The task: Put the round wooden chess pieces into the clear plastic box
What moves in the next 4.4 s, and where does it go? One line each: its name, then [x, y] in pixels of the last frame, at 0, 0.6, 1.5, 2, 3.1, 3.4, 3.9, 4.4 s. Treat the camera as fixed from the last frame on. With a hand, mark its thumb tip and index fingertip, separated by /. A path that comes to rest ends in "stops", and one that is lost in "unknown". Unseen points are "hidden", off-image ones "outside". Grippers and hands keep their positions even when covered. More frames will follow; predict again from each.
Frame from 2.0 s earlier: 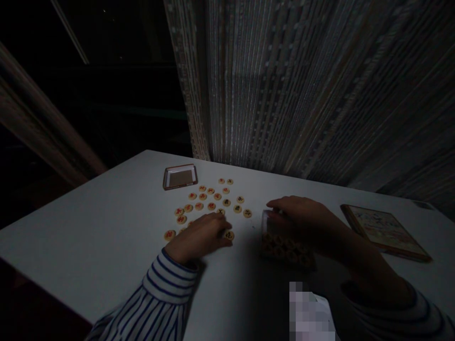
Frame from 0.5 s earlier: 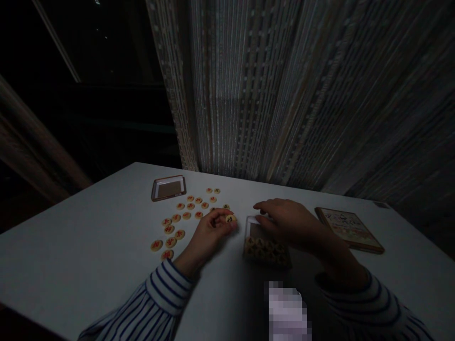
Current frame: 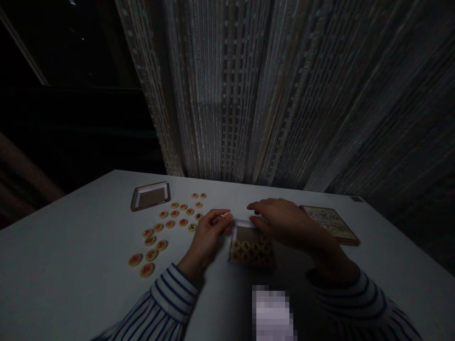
round wooden chess piece with black character: [227, 215] [237, 223] [240, 224] [241, 225] [249, 222] [252, 223] [254, 229] [253, 233]
left hand: [234, 215]/[232, 212] [237, 221]/[242, 217] [236, 224]/[238, 222] [235, 223]/[237, 223] [231, 231]/[236, 229] stops
right hand: [254, 217]/[248, 211] [243, 226]/[241, 223] [240, 228]/[238, 225] [243, 228]/[240, 225] [252, 226]/[247, 220] [255, 226]/[252, 223] [258, 231]/[254, 230] [257, 234]/[254, 234]

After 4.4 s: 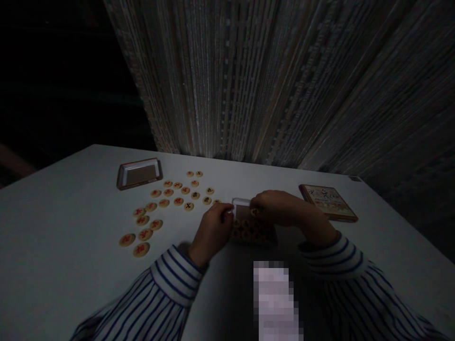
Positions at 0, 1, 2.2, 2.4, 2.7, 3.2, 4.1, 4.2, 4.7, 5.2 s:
left hand: [229, 213]/[235, 208] [229, 214]/[235, 209] [229, 213]/[235, 209] [229, 214]/[235, 209] [229, 213]/[235, 209] [231, 210]/[233, 212] [217, 193]/[216, 193] [214, 186]/[212, 184] [210, 187]/[209, 187] [212, 192]/[208, 196]
right hand: [258, 213]/[254, 213] [260, 215]/[257, 216] [262, 215]/[256, 217] [261, 214]/[256, 217] [256, 202]/[257, 205] [255, 196]/[256, 199] [245, 171]/[242, 174] [245, 171]/[242, 174] [246, 176]/[243, 176] [244, 181]/[241, 179]

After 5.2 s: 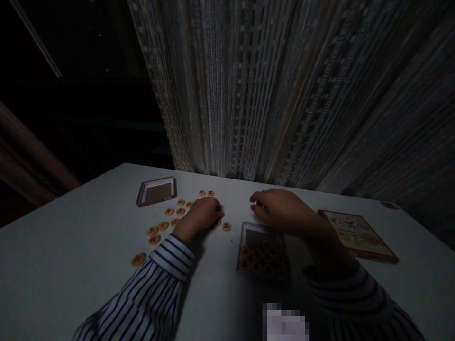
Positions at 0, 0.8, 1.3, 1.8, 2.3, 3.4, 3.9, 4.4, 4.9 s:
round wooden chess piece with black character: hidden [224, 201] [235, 200] [245, 209] [248, 209] [251, 210] stops
left hand: [222, 214]/[218, 217] [223, 205]/[224, 201] [237, 205]/[238, 199] [250, 215]/[249, 209] [251, 212]/[253, 209] [251, 213]/[256, 208] [251, 211]/[257, 205] [252, 209]/[251, 204] [249, 207]/[248, 202]
right hand: [254, 206]/[252, 203] [254, 207]/[252, 204] [256, 208]/[253, 204] [260, 210]/[258, 210] [261, 213]/[261, 215] [260, 214]/[261, 214] [259, 212]/[260, 212] [253, 211]/[253, 207] [252, 213]/[252, 207]

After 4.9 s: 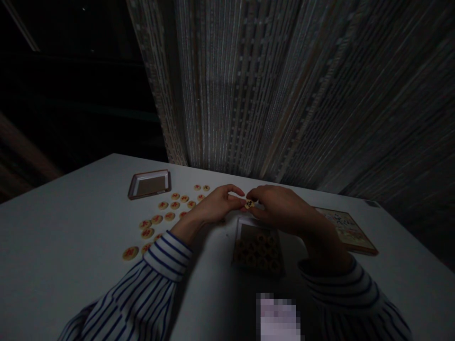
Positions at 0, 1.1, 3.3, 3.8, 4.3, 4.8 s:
round wooden chess piece with black character: [250, 204] [252, 225] hidden hidden hidden hidden
left hand: [246, 202]/[245, 197] [241, 211]/[240, 207] [243, 215]/[240, 211] [242, 213]/[239, 210] [242, 214]/[239, 211] [233, 195]/[233, 199]
right hand: [249, 207]/[248, 202] [257, 227]/[256, 228] unknown

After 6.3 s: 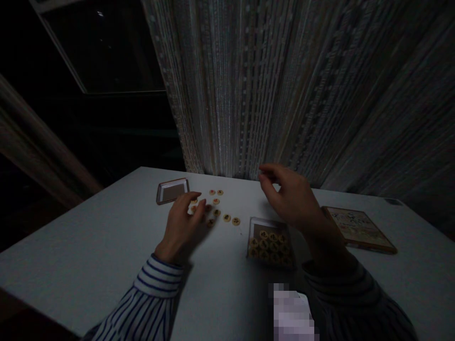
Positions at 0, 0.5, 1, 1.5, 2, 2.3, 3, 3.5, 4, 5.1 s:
round wooden chess piece with black character: [227, 218] [227, 218] [227, 218] [225, 218] [225, 216] [230, 209] [244, 217] [251, 220] [249, 226] [248, 225]
left hand: [203, 202]/[201, 195] [204, 205]/[199, 193] [192, 199]/[192, 190] [197, 203]/[200, 194] [197, 203]/[199, 194] [193, 201]/[196, 192] [222, 212]/[229, 208] [248, 215]/[255, 222] [248, 223]/[253, 227] [245, 225]/[247, 223]
right hand: [263, 178]/[257, 170] [251, 188]/[250, 184] [230, 201]/[230, 197] [223, 218]/[229, 216] [225, 218]/[227, 217] [229, 213]/[228, 206] [244, 223]/[241, 214] [251, 226]/[247, 217] [248, 231]/[247, 224] [252, 225]/[247, 224]

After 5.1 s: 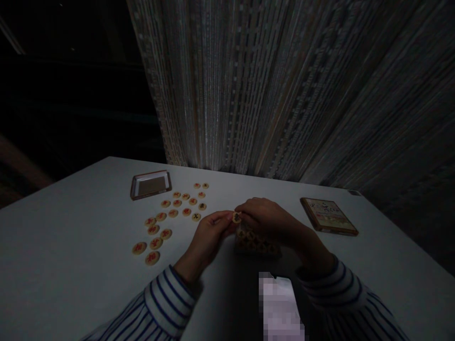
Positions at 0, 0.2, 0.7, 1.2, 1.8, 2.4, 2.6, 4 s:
round wooden chess piece with black character: [237, 217] [236, 216] [238, 217] [244, 217] [243, 221] [242, 224] stops
right hand: [241, 216]/[235, 216] [240, 220]/[235, 215] [240, 223]/[237, 218] [245, 220]/[245, 217] [244, 223]/[246, 222] [245, 225]/[245, 224] [245, 224]/[245, 225] [249, 216]/[247, 219]

